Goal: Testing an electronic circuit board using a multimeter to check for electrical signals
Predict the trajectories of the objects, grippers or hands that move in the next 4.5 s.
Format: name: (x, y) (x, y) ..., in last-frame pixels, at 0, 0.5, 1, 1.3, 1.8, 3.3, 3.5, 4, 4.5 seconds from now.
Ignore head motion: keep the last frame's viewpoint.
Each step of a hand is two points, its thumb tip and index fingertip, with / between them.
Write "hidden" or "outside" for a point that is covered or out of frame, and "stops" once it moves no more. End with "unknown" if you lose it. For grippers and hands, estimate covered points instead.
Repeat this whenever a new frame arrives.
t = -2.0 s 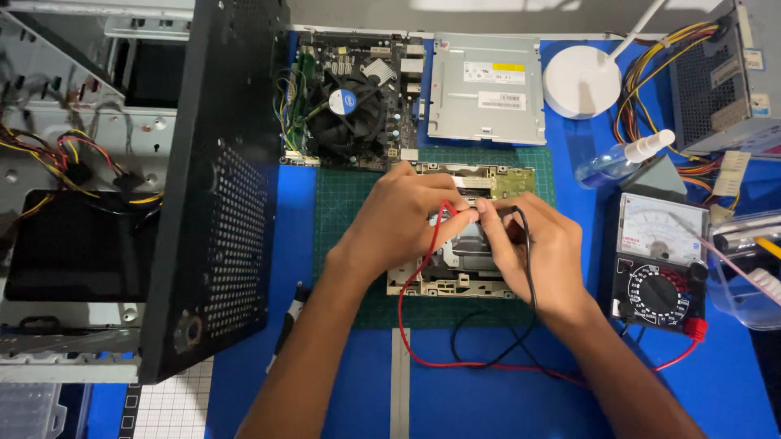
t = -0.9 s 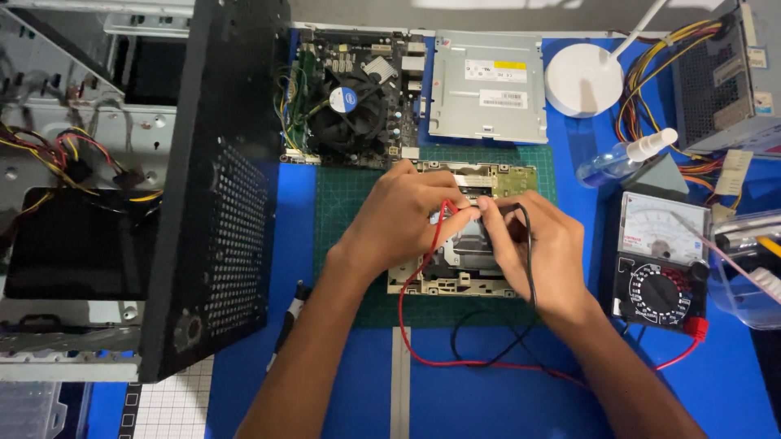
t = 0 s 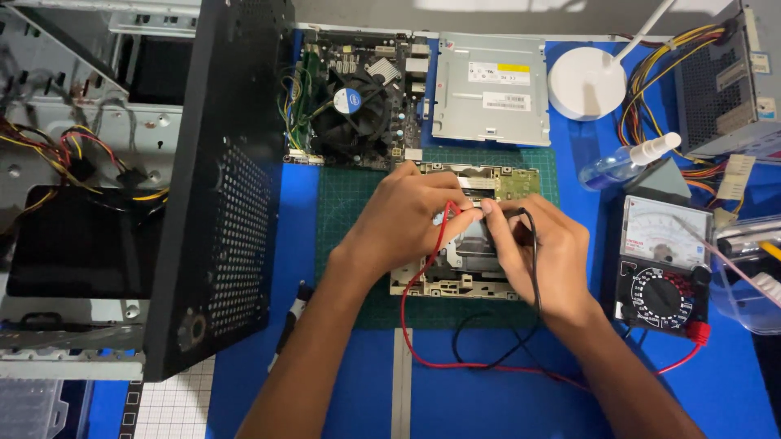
right hand: (490, 200)/(494, 218) (488, 199)/(494, 226) (485, 199)/(502, 233) (488, 199)/(494, 226) (488, 199)/(492, 221) (484, 198)/(499, 232) (486, 199)/(500, 233) (489, 199)/(495, 222) (487, 200)/(496, 229)

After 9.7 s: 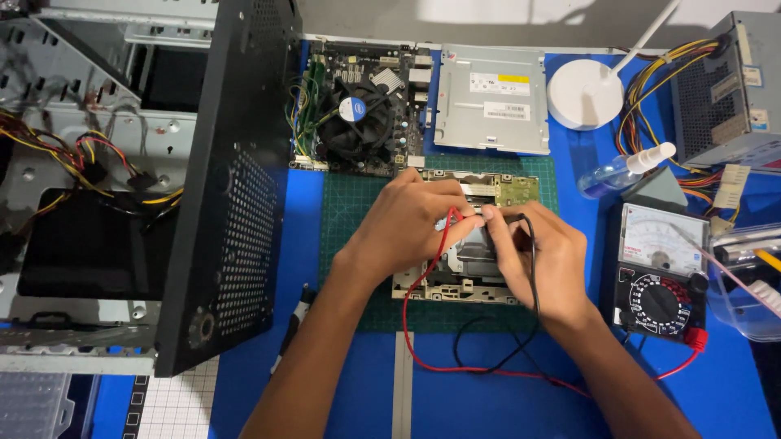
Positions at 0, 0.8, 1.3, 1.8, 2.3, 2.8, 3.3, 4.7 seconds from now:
left hand: (471, 216)/(462, 228) (471, 217)/(463, 226) (468, 214)/(457, 227) (471, 214)/(460, 227) (472, 215)/(462, 226) (470, 215)/(463, 225) (472, 217)/(464, 225) (478, 239)/(467, 240)

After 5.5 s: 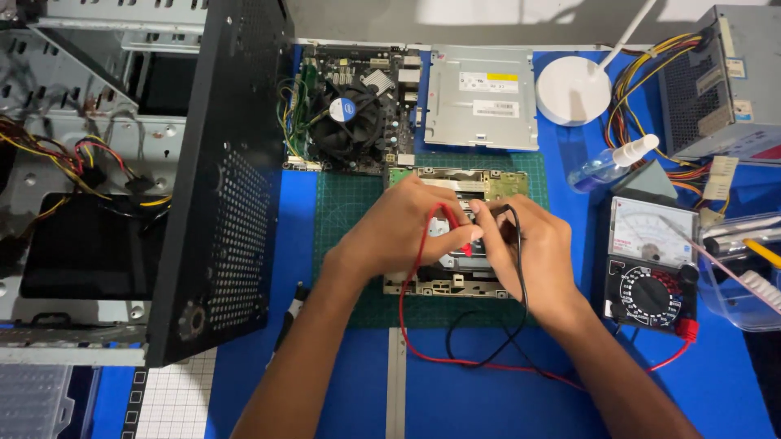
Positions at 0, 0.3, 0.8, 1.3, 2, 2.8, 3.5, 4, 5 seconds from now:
black multimeter probe: (498, 210) (502, 211) (500, 209) (528, 212) (515, 210) stops
right hand: (481, 202)/(484, 226) (483, 203)/(498, 240) (480, 202)/(497, 238) (510, 193)/(500, 218) (500, 195)/(491, 210) (493, 194)/(486, 206) (489, 195)/(483, 207) (494, 192)/(486, 209) (496, 194)/(487, 208)

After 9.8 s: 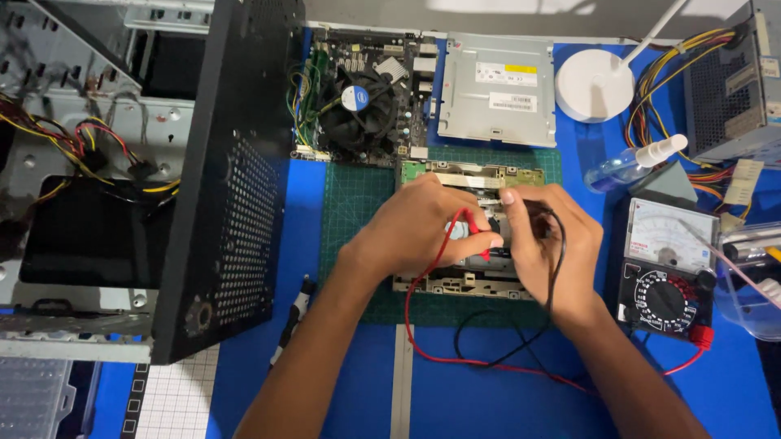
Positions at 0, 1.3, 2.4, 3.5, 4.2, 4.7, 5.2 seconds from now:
red multimeter probe: (475, 230) (489, 241) (495, 251) (492, 243) stops
black multimeter probe: (528, 204) (522, 197) (516, 200) stops
left hand: (495, 238)/(476, 242) (505, 249)/(494, 251) (510, 264)/(498, 263) (506, 254)/(496, 258) (505, 259)/(489, 259) (502, 251)/(492, 259) (504, 252)/(489, 257)
right hand: (510, 189)/(502, 202) (499, 189)/(496, 197) (495, 192)/(490, 201) stops

